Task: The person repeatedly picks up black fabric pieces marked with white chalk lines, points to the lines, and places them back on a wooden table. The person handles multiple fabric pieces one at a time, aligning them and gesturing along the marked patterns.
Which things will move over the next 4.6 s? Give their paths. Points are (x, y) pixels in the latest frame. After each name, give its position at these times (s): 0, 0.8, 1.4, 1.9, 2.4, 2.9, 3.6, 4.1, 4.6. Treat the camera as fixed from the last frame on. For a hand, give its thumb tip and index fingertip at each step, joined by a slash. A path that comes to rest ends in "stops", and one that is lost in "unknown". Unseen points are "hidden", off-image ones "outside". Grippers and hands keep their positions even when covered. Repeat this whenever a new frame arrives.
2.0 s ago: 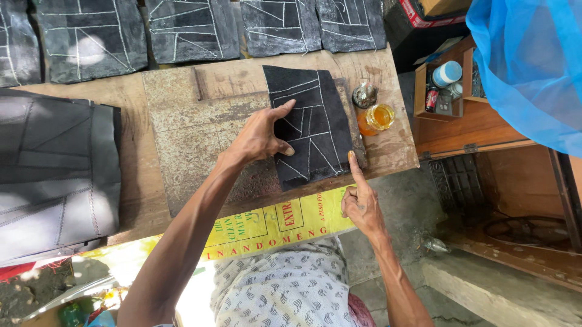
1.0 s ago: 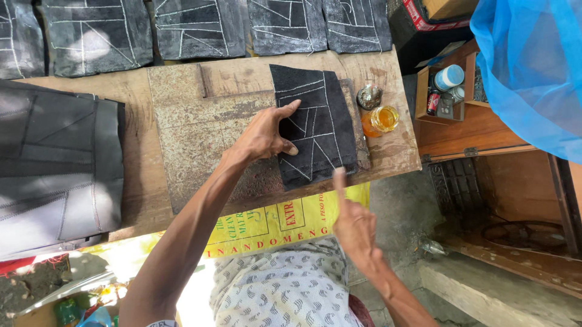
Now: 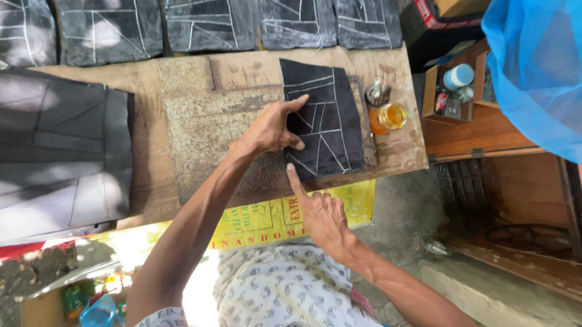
black fabric piece with white lines: (324, 119) (301, 134) (313, 140) (314, 138) (314, 142) stops
left hand: (300, 152)/(305, 95) (307, 209)/(283, 159) (281, 157)/(281, 115) (278, 156)/(281, 117) stops
right hand: (317, 217)/(297, 175) (343, 181)/(351, 144) (415, 141)/(397, 120) (416, 142)/(403, 120) (370, 198)/(371, 162) (324, 212)/(331, 167) (313, 202)/(313, 163) (344, 203)/(349, 163) (291, 224)/(276, 176)

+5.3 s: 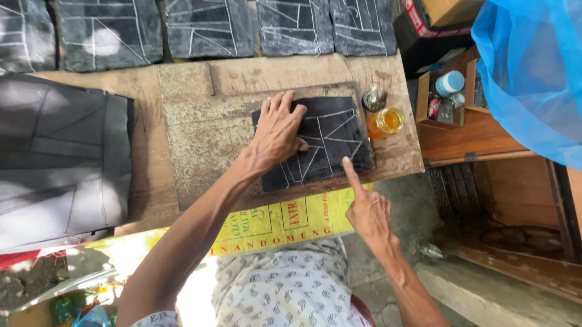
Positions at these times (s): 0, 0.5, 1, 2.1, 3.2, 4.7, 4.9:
black fabric piece with white lines: (313, 143) (312, 139) (312, 139) (308, 152) (321, 121) (323, 117) (321, 122)
left hand: (307, 147)/(304, 106) (305, 148)/(300, 115) (304, 148)/(300, 115) (294, 149)/(315, 130) (297, 147)/(301, 113) (296, 151)/(297, 115) (297, 149)/(297, 118)
right hand: (357, 206)/(349, 161) (347, 214)/(344, 167) (281, 225)/(270, 181) (407, 146)/(389, 120) (349, 204)/(363, 159) (366, 192)/(358, 151) (415, 175)/(404, 148)

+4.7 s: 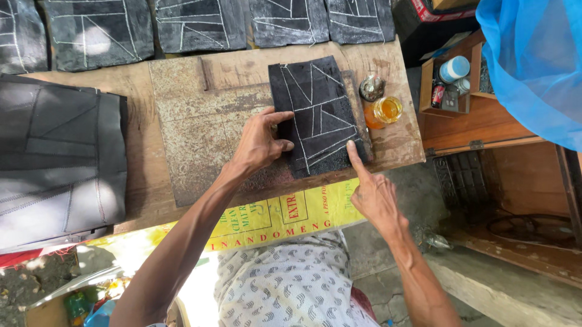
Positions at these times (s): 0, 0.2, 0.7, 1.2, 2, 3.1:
black fabric piece with white lines: (318, 116) (316, 121) (287, 134) (294, 140) (292, 138) (308, 167)
left hand: (291, 151)/(292, 115) (293, 149)/(292, 118) (253, 128)/(277, 113) (269, 130)/(284, 113) (268, 130)/(284, 113) (279, 119)/(265, 114)
right hand: (364, 191)/(355, 149) (412, 173)/(401, 146) (418, 128)/(395, 122) (338, 188)/(335, 136) (287, 217)/(271, 166) (332, 194)/(347, 146)

